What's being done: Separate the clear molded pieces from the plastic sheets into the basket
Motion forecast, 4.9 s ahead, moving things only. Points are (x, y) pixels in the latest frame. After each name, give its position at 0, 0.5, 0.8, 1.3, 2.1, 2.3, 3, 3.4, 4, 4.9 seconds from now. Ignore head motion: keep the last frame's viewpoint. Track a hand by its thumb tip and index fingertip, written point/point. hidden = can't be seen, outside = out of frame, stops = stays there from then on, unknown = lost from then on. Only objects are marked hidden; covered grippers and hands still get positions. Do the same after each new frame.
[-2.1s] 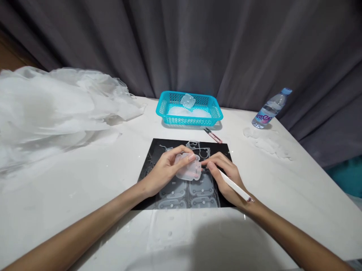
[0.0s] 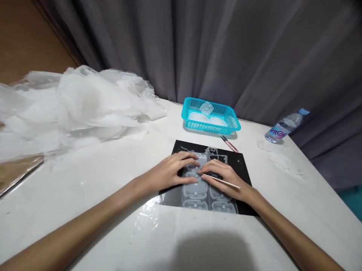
white craft knife: (219, 181) (218, 184) (219, 185) (218, 187) (249, 149) (243, 170) (225, 178) (224, 185) (226, 179) (225, 182)
clear molded piece: (197, 161) (197, 161) (197, 161) (197, 161) (217, 145) (204, 160) (193, 155) stops
left hand: (198, 182)/(200, 168) (197, 182)/(200, 168) (197, 181)/(200, 167) (197, 182)/(200, 168) (197, 178)/(195, 143) (203, 171)/(205, 147) (204, 157)/(201, 159) (202, 154)/(196, 156) (206, 165)/(196, 154) (206, 165)/(197, 154)
right hand: (205, 178)/(199, 176) (204, 179)/(198, 178) (204, 179)/(198, 178) (202, 179)/(198, 178) (233, 137)/(228, 137) (218, 162)/(209, 160) (210, 162)/(206, 161) (206, 170)/(206, 168) (210, 164)/(207, 165) (212, 162)/(211, 165)

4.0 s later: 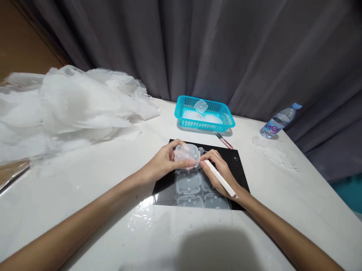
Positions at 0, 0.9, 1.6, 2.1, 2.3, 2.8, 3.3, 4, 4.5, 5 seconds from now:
white craft knife: (219, 177) (219, 180) (223, 172) (218, 176) (217, 185) (227, 169) (227, 185) (239, 180) (229, 188) (230, 188)
clear molded piece: (187, 156) (187, 155) (180, 162) (184, 168) (185, 170) (187, 167) (192, 173) (192, 169) (192, 174) (194, 176)
left hand: (198, 164)/(188, 153) (198, 163)/(189, 153) (192, 160)/(181, 161) (195, 160)/(193, 165) (188, 153)/(185, 159) (192, 154)/(188, 158) (197, 165)/(195, 165) (196, 158)/(191, 157) (201, 163)/(199, 168) (199, 172)/(206, 171)
right hand: (203, 162)/(201, 164) (206, 161)/(204, 164) (205, 157)/(206, 160) (199, 162)/(197, 163) (200, 167)/(198, 170) (212, 153)/(207, 149) (204, 166)/(200, 166) (214, 160)/(206, 167) (207, 170)/(201, 168) (207, 170)/(203, 167)

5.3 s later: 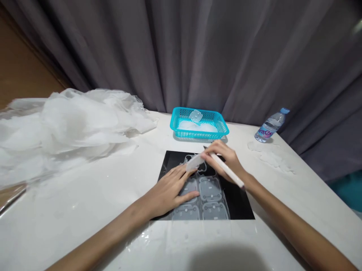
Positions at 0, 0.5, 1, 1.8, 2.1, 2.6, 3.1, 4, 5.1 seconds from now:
white craft knife: (226, 168) (236, 154) (232, 187) (229, 193) (234, 195) (234, 206) (239, 184) (227, 188) (226, 200)
clear molded piece: (210, 188) (210, 188) (210, 188) (210, 188) (210, 188) (207, 172) (208, 174) (196, 175) (198, 185)
clear molded plastic sheet: (199, 193) (196, 191) (196, 182) (196, 183) (196, 183) (196, 183) (200, 182) (203, 190) (203, 190)
left hand: (197, 195)/(199, 169) (191, 182)/(190, 158) (205, 191)/(206, 170) (206, 193)/(207, 176) (205, 193)/(207, 176) (204, 191)/(204, 161) (206, 183)/(205, 160) (204, 173)/(194, 174) (205, 175)/(201, 178)
right hand: (205, 153)/(203, 155) (224, 146)/(219, 145) (216, 184)/(214, 185) (214, 189)/(209, 189) (217, 190)/(212, 189) (210, 182)/(205, 180) (219, 177)/(209, 170) (211, 174)/(209, 168) (210, 179)/(206, 178)

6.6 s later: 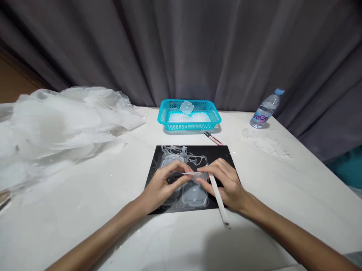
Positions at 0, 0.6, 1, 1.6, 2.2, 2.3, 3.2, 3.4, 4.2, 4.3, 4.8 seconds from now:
white craft knife: (218, 197) (220, 196) (228, 175) (232, 178) (231, 180) (231, 181) (229, 202) (230, 203) (234, 206) (236, 208) (239, 208)
clear molded piece: (196, 176) (192, 179) (192, 174) (196, 177) (195, 181) (195, 182) (198, 182) (197, 181) (197, 190) stops
left hand: (191, 176)/(190, 176) (187, 166)/(193, 163) (179, 157)/(193, 160) (175, 156)/(196, 163) (185, 169)/(193, 167) (188, 171)/(192, 168) (194, 181)/(197, 171) (193, 183)/(197, 171) (187, 193)/(190, 190) (185, 195)/(188, 192) (185, 194)/(192, 195)
right hand: (201, 178)/(198, 170) (208, 176)/(199, 172) (207, 164)/(203, 166) (206, 165)/(209, 177) (205, 168)/(205, 177) (204, 168)/(205, 178) (206, 179)/(199, 178) (203, 181)/(197, 181) (204, 185)/(196, 186) (204, 187)/(196, 186) (202, 188)/(196, 188)

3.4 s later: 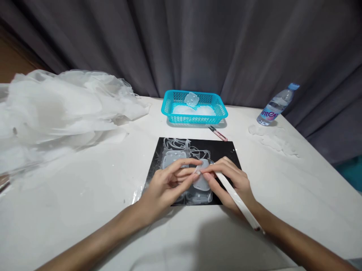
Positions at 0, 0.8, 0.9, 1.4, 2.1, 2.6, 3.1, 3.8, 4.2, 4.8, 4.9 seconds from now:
white craft knife: (237, 200) (242, 204) (245, 206) (247, 207) (244, 196) (244, 195) (239, 197) (243, 202) stops
clear molded piece: (202, 175) (201, 185) (201, 186) (201, 186) (200, 187) (200, 185) (201, 179) (199, 182) stops
left hand: (197, 177)/(201, 165) (190, 187)/(194, 184) (188, 189)/(192, 187) (188, 188)/(196, 190) (183, 187)/(186, 191) (186, 185)/(189, 189) (191, 179)/(198, 173) (191, 180)/(196, 179) stops
right hand: (208, 176)/(202, 175) (209, 179)/(201, 180) (209, 181)/(201, 181) (207, 183)/(201, 183) (205, 181)/(202, 184) (205, 181)/(202, 184) (212, 183)/(210, 172) (212, 191)/(203, 184) stops

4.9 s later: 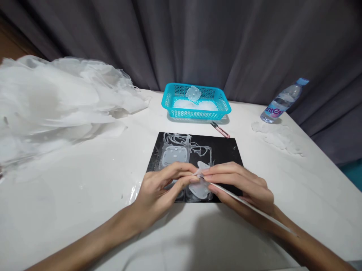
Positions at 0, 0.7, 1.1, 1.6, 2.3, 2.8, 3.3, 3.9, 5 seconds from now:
white craft knife: (247, 204) (248, 208) (248, 208) (248, 208) (248, 212) (248, 212) (248, 210) (246, 213) (245, 213)

